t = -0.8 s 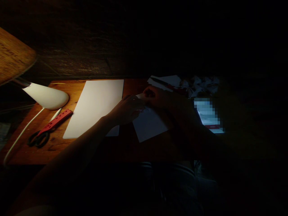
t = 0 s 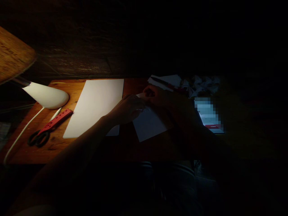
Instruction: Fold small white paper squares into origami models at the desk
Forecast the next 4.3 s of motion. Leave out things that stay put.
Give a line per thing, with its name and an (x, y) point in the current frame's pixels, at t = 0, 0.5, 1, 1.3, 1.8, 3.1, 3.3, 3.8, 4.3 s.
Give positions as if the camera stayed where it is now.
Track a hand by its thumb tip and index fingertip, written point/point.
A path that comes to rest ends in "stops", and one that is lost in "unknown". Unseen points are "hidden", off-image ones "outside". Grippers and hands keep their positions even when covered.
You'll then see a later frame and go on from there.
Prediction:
left hand: (138, 111)/(144, 110) (139, 112)/(146, 108) (139, 111)/(143, 108) (136, 107)/(140, 106) (135, 107)/(139, 104) (136, 108)/(139, 107) stops
right hand: (143, 100)/(143, 94) (145, 100)/(143, 93) (145, 96)/(145, 95) (139, 105)/(143, 104) (142, 107)/(142, 104) (141, 108)/(144, 107) (141, 108)/(145, 108) (142, 108)/(146, 108) (142, 107)/(147, 107)

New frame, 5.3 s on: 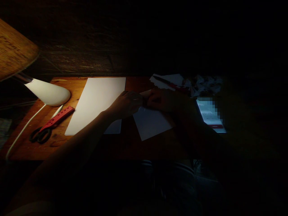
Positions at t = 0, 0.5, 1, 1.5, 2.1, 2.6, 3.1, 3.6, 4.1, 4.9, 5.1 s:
right hand: (147, 105)/(148, 107) (152, 105)/(146, 107) (157, 109)/(150, 109) (155, 107)/(148, 105) (149, 104)/(145, 105) (149, 104)/(146, 105) (151, 103)/(143, 103) (147, 107)/(144, 105) (147, 107)/(145, 106) (148, 105)/(145, 107) (152, 104)/(148, 107)

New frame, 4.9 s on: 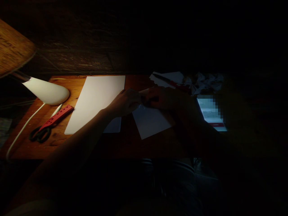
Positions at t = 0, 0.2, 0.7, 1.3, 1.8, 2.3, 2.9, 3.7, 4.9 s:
left hand: (138, 103)/(140, 105) (138, 103)/(141, 104) (138, 104)/(140, 104) (137, 104)/(141, 104) (131, 102)/(143, 100) (137, 105)/(138, 95) (137, 100)/(136, 100) (139, 107)/(145, 104) (142, 110)/(147, 108)
right hand: (148, 103)/(144, 105) (151, 103)/(147, 105) (150, 103)/(145, 104) (152, 103)/(150, 107) (146, 100)/(146, 96) (145, 104)/(142, 95) (147, 94)/(147, 96) (147, 93)/(148, 97) (151, 98)/(152, 98)

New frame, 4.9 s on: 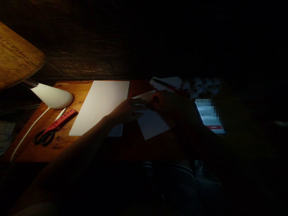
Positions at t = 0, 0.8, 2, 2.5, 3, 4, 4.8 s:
right hand: (151, 102)/(152, 102) (150, 103)/(152, 104) (150, 107)/(148, 109) (148, 106)/(149, 106) (148, 106)/(150, 105) (149, 105)/(150, 104) (153, 103)/(150, 102)

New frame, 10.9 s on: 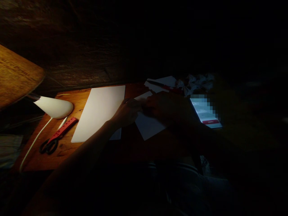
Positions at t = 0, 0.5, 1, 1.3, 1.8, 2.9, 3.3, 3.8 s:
right hand: (148, 108)/(147, 109) (151, 109)/(147, 110) (150, 109)/(148, 111) (150, 107)/(147, 109) (150, 101)/(151, 103) (144, 103)/(147, 104) (145, 103)/(147, 100) (144, 104)/(146, 107)

